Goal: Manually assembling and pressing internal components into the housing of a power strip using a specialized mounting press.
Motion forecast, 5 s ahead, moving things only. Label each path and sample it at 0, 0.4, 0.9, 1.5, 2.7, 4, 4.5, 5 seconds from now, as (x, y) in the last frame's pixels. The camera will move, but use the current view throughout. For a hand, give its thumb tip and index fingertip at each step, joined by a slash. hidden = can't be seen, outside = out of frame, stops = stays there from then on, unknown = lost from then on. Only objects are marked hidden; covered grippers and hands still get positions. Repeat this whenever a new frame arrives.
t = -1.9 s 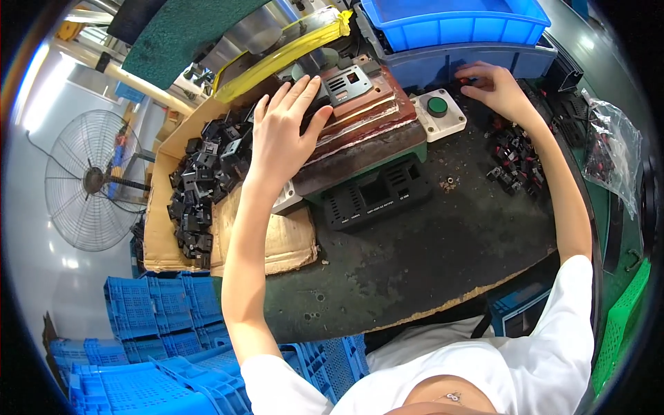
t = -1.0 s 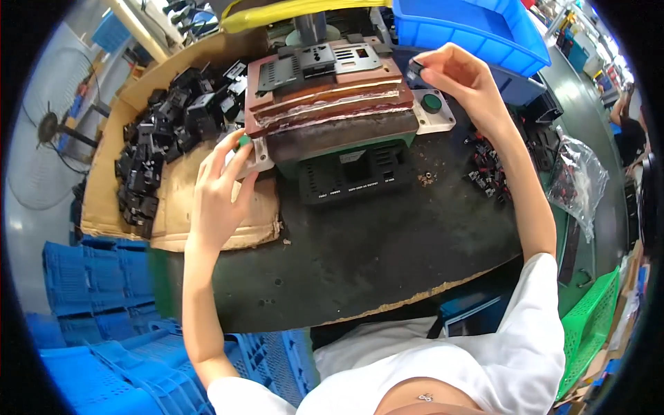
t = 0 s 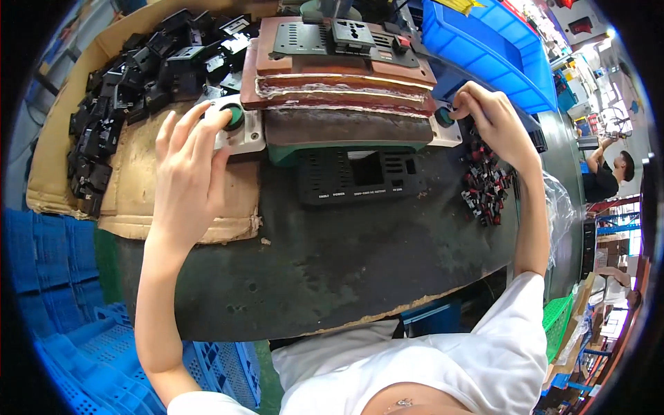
black faceplate panel: (342, 45) (342, 45) (342, 45) (331, 38) (322, 192) (303, 184) hidden hidden
black socket module: (352, 34) (352, 34) (352, 34) (349, 38) (309, 175) (327, 186) hidden hidden
red rocker switch: (400, 45) (400, 45) (400, 45) hidden (387, 172) (394, 211) hidden hidden
black faceplate panel: (359, 176) (359, 176) (359, 176) (359, 176) (359, 176) (359, 176) (359, 176) (345, 166)
left hand: (220, 148)/(225, 111) (220, 140)/(227, 110) (198, 138)/(191, 99) (196, 134)/(186, 93) (255, 198)/(267, 178) (294, 223)/(314, 220) unknown
right hand: (463, 94)/(465, 102) (459, 99)/(459, 104) (456, 99)/(455, 102) (341, 53)/(331, 17) (393, 191)/(405, 175) (410, 190)/(414, 205) (411, 224)/(402, 234) (369, 186)/(369, 164)

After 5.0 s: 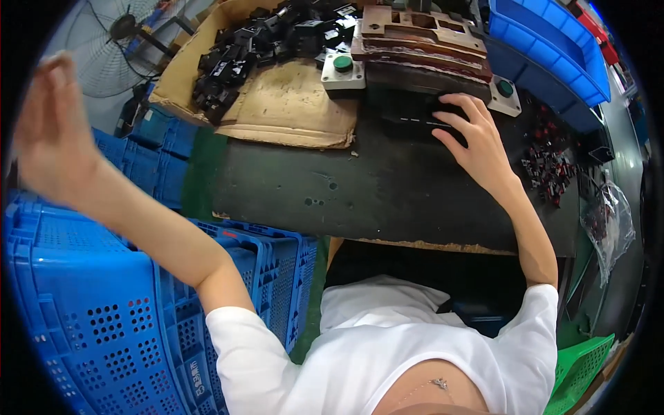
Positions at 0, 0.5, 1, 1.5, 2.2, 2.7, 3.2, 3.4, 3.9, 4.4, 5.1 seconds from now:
black faceplate panel: (423, 112) (425, 105) (429, 20) (411, 23) (424, 23) stops
black socket module: hidden hidden (247, 39) (263, 20) (398, 11) (428, 18) stops
red rocker switch: hidden hidden hidden hidden hidden hidden hidden hidden (541, 134) (530, 106) (463, 23)
right hand: (441, 130)/(441, 113) (457, 118)/(452, 105) (443, 24)/(428, 10) (427, 30)/(422, 24) (546, 96)/(540, 90) (571, 108)/(562, 110) (543, 124)/(541, 114) (537, 141)/(537, 125) (543, 143)/(540, 131) (533, 111)/(529, 99) (460, 23)/(462, 18)

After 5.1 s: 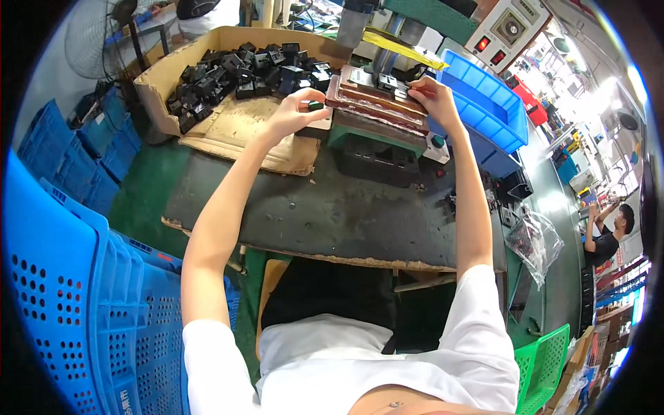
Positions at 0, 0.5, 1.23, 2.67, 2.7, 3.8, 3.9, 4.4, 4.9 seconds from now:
left hand: (329, 112)/(326, 101) (329, 112)/(326, 100) (329, 112)/(326, 100) (312, 111)/(314, 108) (312, 112)/(313, 108) (303, 118)/(310, 112) (302, 117)/(309, 112) (298, 117)/(305, 107) (375, 88)/(381, 71)
right hand: (410, 91)/(412, 87) (413, 91)/(412, 87) (411, 90)/(410, 83) (416, 92)/(412, 88) (417, 91)/(414, 86) (440, 148)/(444, 145) stops

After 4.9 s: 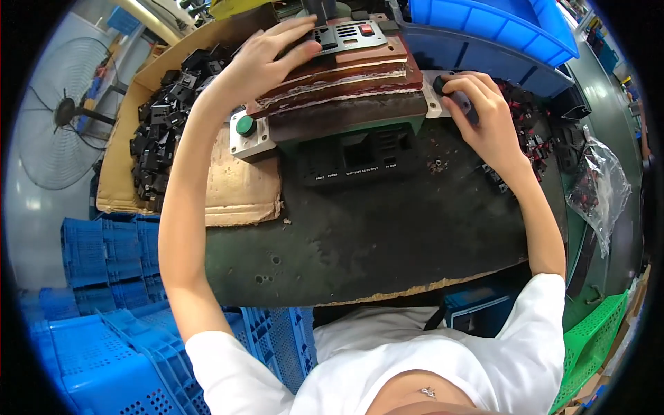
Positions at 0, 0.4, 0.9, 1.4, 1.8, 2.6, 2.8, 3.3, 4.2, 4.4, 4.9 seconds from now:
black faceplate panel: (330, 40) (320, 34) (353, 180) (347, 195) (348, 196) (358, 184) (357, 180) (349, 166) (275, 190) (246, 217) hidden
black socket module: (325, 39) (308, 34) (331, 169) (328, 181) (329, 182) (357, 172) (355, 169) (353, 156) (269, 188) (249, 220) hidden
red rocker switch: (366, 29) (368, 15) (396, 162) (393, 174) (394, 175) (424, 165) (423, 162) (423, 160) (379, 152) (374, 176) hidden
left hand: (313, 50)/(314, 17) (322, 71)/(314, 22) (318, 179)/(317, 199) (318, 195)/(301, 237) (316, 192)/(307, 238) (334, 240)/(239, 125) (332, 236)/(264, 161) (325, 217)/(288, 178) (246, 230)/(237, 174) (244, 236)/(198, 157) (98, 308)/(67, 266)
right hand: (452, 99)/(455, 89) (446, 103)/(447, 84) (406, 179)/(416, 165) (407, 193)/(414, 175) (404, 196)/(415, 178) (429, 148)/(428, 164) (430, 144)/(436, 163) (428, 142)/(445, 170) (432, 139)/(419, 164) (427, 135)/(416, 161) (408, 154)/(404, 158)

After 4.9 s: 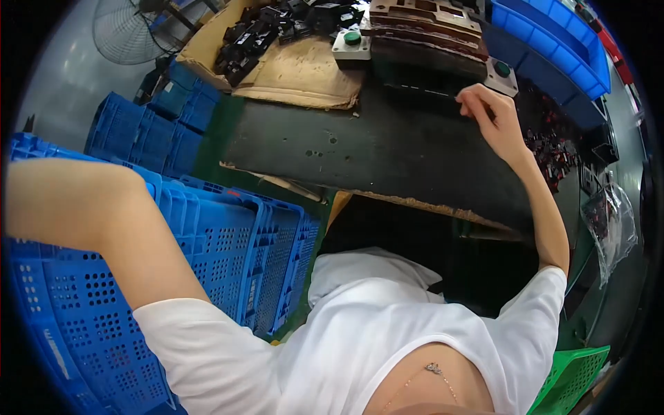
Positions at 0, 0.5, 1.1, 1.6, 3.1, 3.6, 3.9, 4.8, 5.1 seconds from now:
black faceplate panel: hidden (433, 84) (433, 84) (433, 91) (421, 11) (430, 14) stops
black socket module: hidden hidden (240, 43) (251, 44) (282, 35) (325, 23) outside (430, 4) (429, 7)
left hand: (199, 46)/(196, 11) (295, 27)/(290, 8) (243, 46)/(230, 39) (251, 49)/(242, 32) (285, 43)/(280, 22) (328, 35)/(316, 7) (420, 4)/outside (422, 5)/outside (416, 10)/outside
right hand: (468, 96)/(463, 102) (456, 107)/(454, 81) (457, 111)/(461, 77) (458, 118)/(461, 83) (429, 11)/(436, 8) (507, 35)/(506, 22) (560, 96)/(562, 85) (559, 103)/(557, 99) (520, 116)/(523, 108)

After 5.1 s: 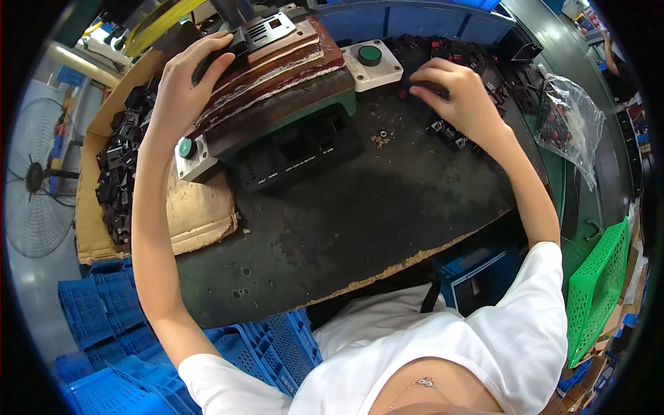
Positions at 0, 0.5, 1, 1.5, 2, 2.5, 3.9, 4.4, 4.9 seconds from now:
red rocker switch: (404, 94) (408, 89) (372, 16) (292, 8) (293, 11) (294, 10) (303, 14) stops
left hand: (227, 57)/(227, 35) (182, 152)/(174, 129) (204, 173)/(192, 143) (208, 171)/(187, 135) (206, 168)/(186, 134) (207, 168)/(184, 135) (211, 173)/(190, 142) (212, 171)/(186, 137) (200, 172)/(157, 145)
right hand: (418, 91)/(418, 79) (412, 97)/(408, 79) (382, 24)/(366, 1) (282, 12)/(281, 8) (286, 21)/(277, 8) (282, 22)/(274, 9) (384, 47)/(405, 38) (386, 48)/(404, 40) outside

